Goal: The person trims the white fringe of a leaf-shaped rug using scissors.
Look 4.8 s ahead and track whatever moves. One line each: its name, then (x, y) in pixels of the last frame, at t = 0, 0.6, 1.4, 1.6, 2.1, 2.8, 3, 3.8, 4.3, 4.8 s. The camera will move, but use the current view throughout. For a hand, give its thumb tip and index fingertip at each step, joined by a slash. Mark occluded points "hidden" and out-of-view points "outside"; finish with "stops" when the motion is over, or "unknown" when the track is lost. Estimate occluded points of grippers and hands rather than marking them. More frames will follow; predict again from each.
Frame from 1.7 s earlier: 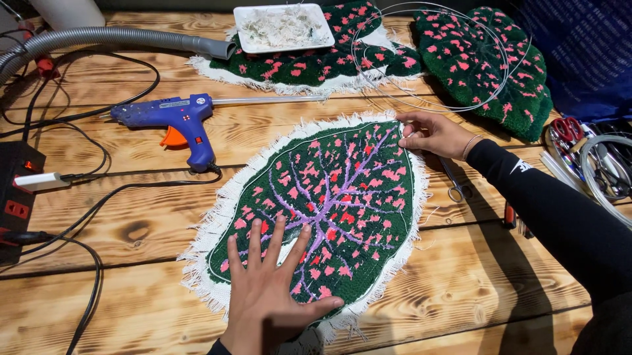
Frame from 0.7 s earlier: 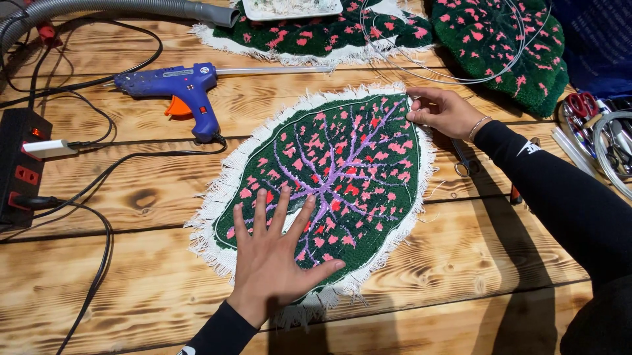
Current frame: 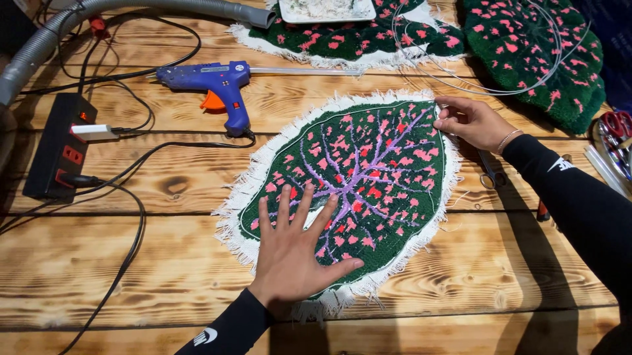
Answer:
left hand: (359, 266)/(332, 195) (360, 268)/(332, 195) (358, 268)/(330, 196) (359, 266)/(326, 191) (356, 263)/(325, 194) (353, 265)/(322, 195) (353, 265)/(322, 196) (352, 264)/(325, 199) (352, 265)/(323, 200) (339, 248)/(312, 202)
right hand: (439, 126)/(434, 102) (440, 127)/(434, 103) (438, 130)/(433, 105) (438, 130)/(433, 108) (442, 128)/(439, 110) (380, 162)/(377, 132) (386, 174)/(382, 134) (332, 183)/(323, 149) (284, 189)/(272, 156) (283, 185)/(270, 154)

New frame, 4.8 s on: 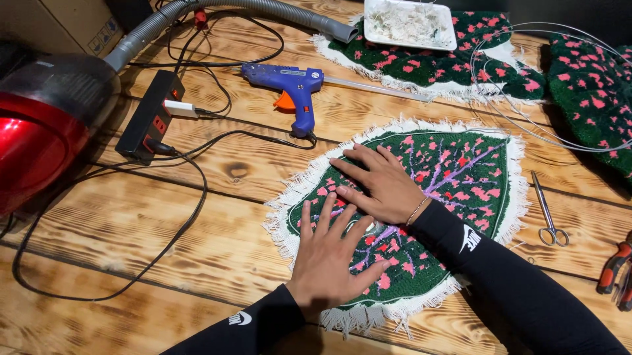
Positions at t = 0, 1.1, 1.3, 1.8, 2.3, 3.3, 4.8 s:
left hand: (385, 265)/(367, 214) (312, 194)/(305, 191) (312, 191)/(308, 188) (307, 194)/(305, 190) stops
right hand: (341, 192)/(333, 160) (334, 204)/(339, 155) (333, 207)/(340, 155) (333, 205)/(340, 154) (335, 202)/(339, 154) stops

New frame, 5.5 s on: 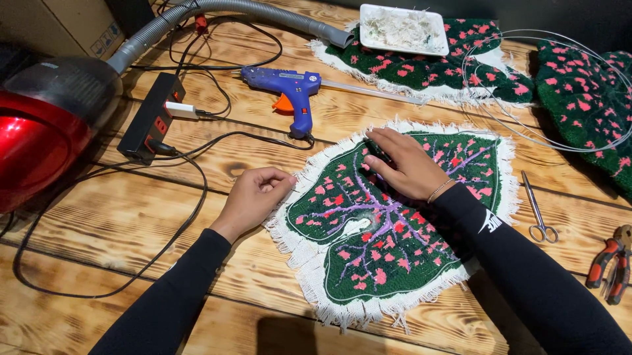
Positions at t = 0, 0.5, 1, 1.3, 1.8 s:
right hand: (370, 161)/(370, 133) (367, 158)/(366, 131) (365, 160)/(365, 133) (361, 159)/(360, 133) (299, 136)/(305, 108)

